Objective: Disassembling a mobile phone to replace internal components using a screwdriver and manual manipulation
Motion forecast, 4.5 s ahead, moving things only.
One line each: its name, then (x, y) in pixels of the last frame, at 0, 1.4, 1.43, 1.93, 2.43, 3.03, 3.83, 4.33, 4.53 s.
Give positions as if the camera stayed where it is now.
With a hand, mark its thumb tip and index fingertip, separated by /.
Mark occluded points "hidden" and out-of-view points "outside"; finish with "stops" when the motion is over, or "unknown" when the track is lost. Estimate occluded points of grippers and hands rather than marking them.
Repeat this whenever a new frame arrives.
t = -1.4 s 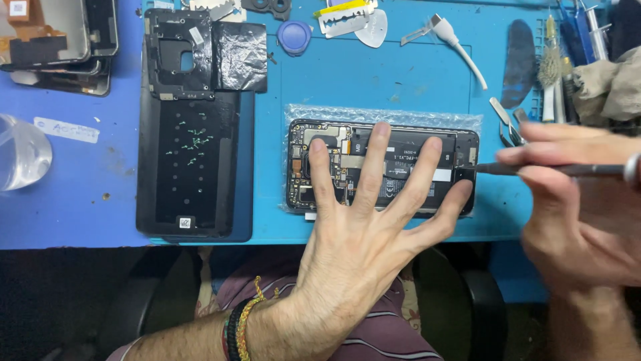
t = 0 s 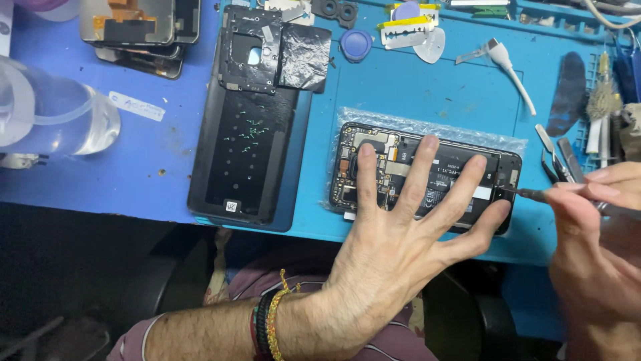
dark grey precision screwdriver: (586, 204) (573, 177) (583, 180) hidden hidden hidden hidden hidden hidden
black motherboard cover with graphite sheet: (273, 54) (273, 54) (273, 54) (273, 54) (266, 54) (271, 12) (527, 176) (488, 213) (461, 200)
left hand: (440, 244)/(506, 202) (449, 236)/(499, 201) (450, 231)/(498, 201) (433, 287)/(430, 291) (328, 324)/(318, 302) (273, 277)/(290, 256) (464, 163)/(472, 129) (410, 193)/(409, 183) (370, 160)/(390, 137)
right hand: (573, 183)/(578, 193) (600, 184)/(563, 168) (603, 202)/(576, 168) (430, 115)/(444, 53) (249, 100)/(224, 21) (254, 68)/outside (629, 163)/(494, 149) (563, 245)/(457, 192) (489, 252)/(459, 183)

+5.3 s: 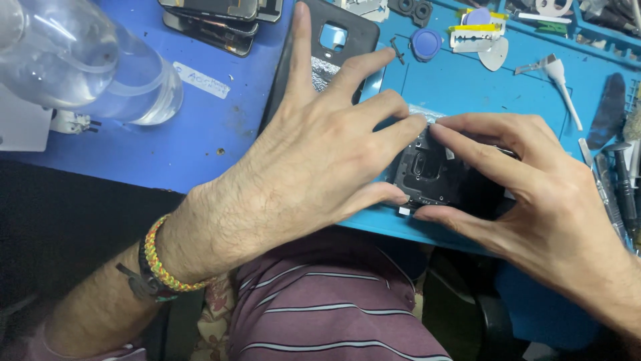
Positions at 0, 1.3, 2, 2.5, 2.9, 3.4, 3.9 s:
black motherboard cover with graphite sheet: (448, 175) (463, 176) (462, 178) (455, 176) stops
left hand: (402, 201)/(417, 113) (389, 145)/(392, 177) (390, 143)/(392, 172) (403, 181)/(411, 136) (409, 206)/(425, 125) (407, 197)/(420, 136) (405, 195)/(406, 153)
right hand: (426, 216)/(437, 127) (433, 216)/(488, 138) (431, 215)/(494, 156) (433, 210)/(485, 152) (433, 209)/(478, 152) (473, 201)/(472, 189) (460, 215)/(455, 200)

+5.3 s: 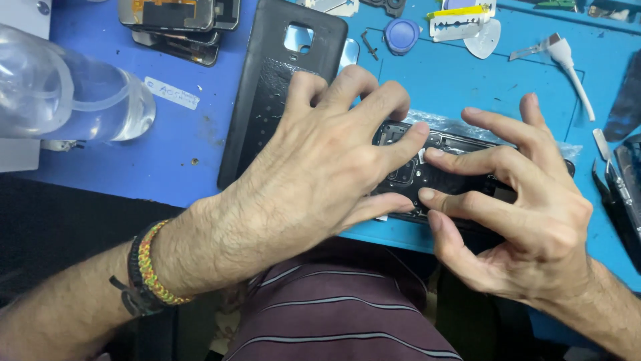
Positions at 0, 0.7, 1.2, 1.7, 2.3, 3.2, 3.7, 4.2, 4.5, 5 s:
dark grey precision screwdriver: (632, 191) (632, 191) (632, 191) hidden hidden (294, 68) (282, 105) (547, 193) (477, 210) (461, 215)
left hand: (403, 211)/(416, 124) (414, 216)/(430, 143) (417, 212)/(403, 151) (398, 179)/(418, 128) (417, 213)/(439, 129) (411, 182)/(419, 138) (409, 187)/(417, 158) (416, 209)/(420, 131) stops
right hand: (435, 204)/(429, 204) (436, 194)/(436, 197) (622, 176)/(610, 178) unknown

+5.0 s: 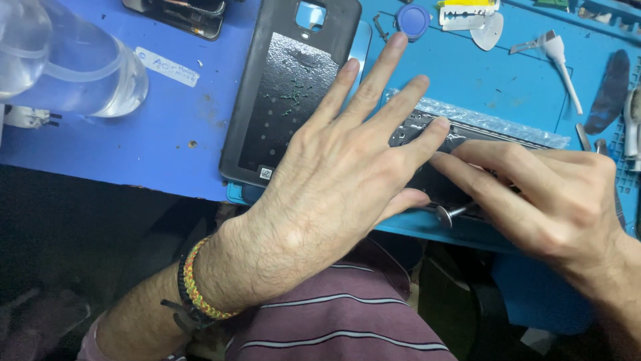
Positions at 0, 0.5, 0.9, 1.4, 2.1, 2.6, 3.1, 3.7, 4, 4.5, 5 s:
dark grey precision screwdriver: (467, 208) (576, 137) (551, 119) (547, 124) (545, 130) (551, 150) (550, 213) (535, 187) (535, 192) (529, 176) (536, 170)
right hand: (465, 173)/(440, 153) (626, 148)/(574, 112) (558, 105)/(543, 110) (557, 108)/(545, 111) (561, 112)/(550, 114) (551, 140)/(546, 135) (507, 193)/(499, 185) (498, 191)/(545, 177) (494, 194)/(518, 171) (505, 175)/(508, 169) (507, 176)/(516, 136)

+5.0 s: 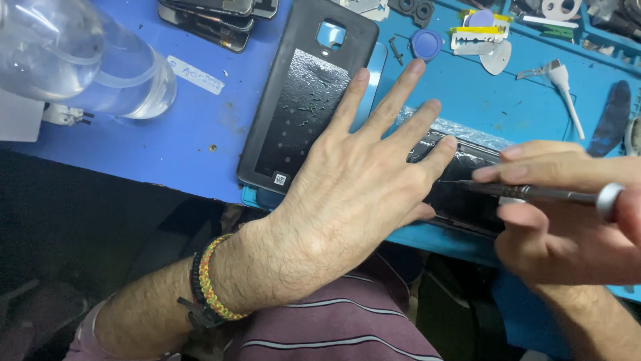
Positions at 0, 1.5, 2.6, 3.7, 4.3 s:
dark grey precision screwdriver: (536, 193) (518, 203) (554, 200) (561, 184) (580, 173)
left hand: (428, 214)/(440, 139) (256, 82)/(291, 76) (315, 68)/(309, 117) (462, 165)/(475, 142) (460, 172)/(472, 134)
right hand: (508, 197)/(518, 160) (488, 192)/(478, 187) (543, 204)/(640, 197) (529, 176)/(632, 165) (588, 167)/(580, 169)

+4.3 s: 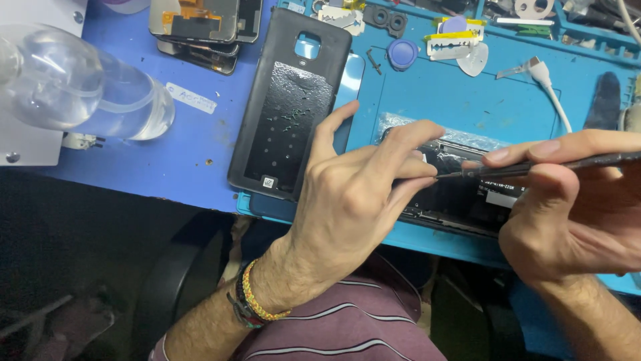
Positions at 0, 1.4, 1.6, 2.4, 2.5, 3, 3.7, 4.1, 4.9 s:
dark grey precision screwdriver: (546, 166) (562, 161) (561, 146) (529, 138) (528, 140) (528, 144) (536, 132) (538, 124) (592, 128)
left hand: (435, 172)/(433, 135) (449, 144)/(455, 102) (452, 144)/(463, 101) (442, 174)/(448, 95) (432, 166)/(439, 112) (470, 301)/(483, 202) (436, 144)/(437, 174) (444, 132)/(443, 161) (459, 143)/(460, 146)
right hand: (549, 159)/(549, 162) (539, 135)/(529, 157) (521, 125)/(526, 144) (491, 121)/(581, 116) (490, 126)/(594, 111) (497, 128)/(535, 130) (562, 121)/(553, 113) (576, 118)/(541, 116) (636, 120)/(614, 112)

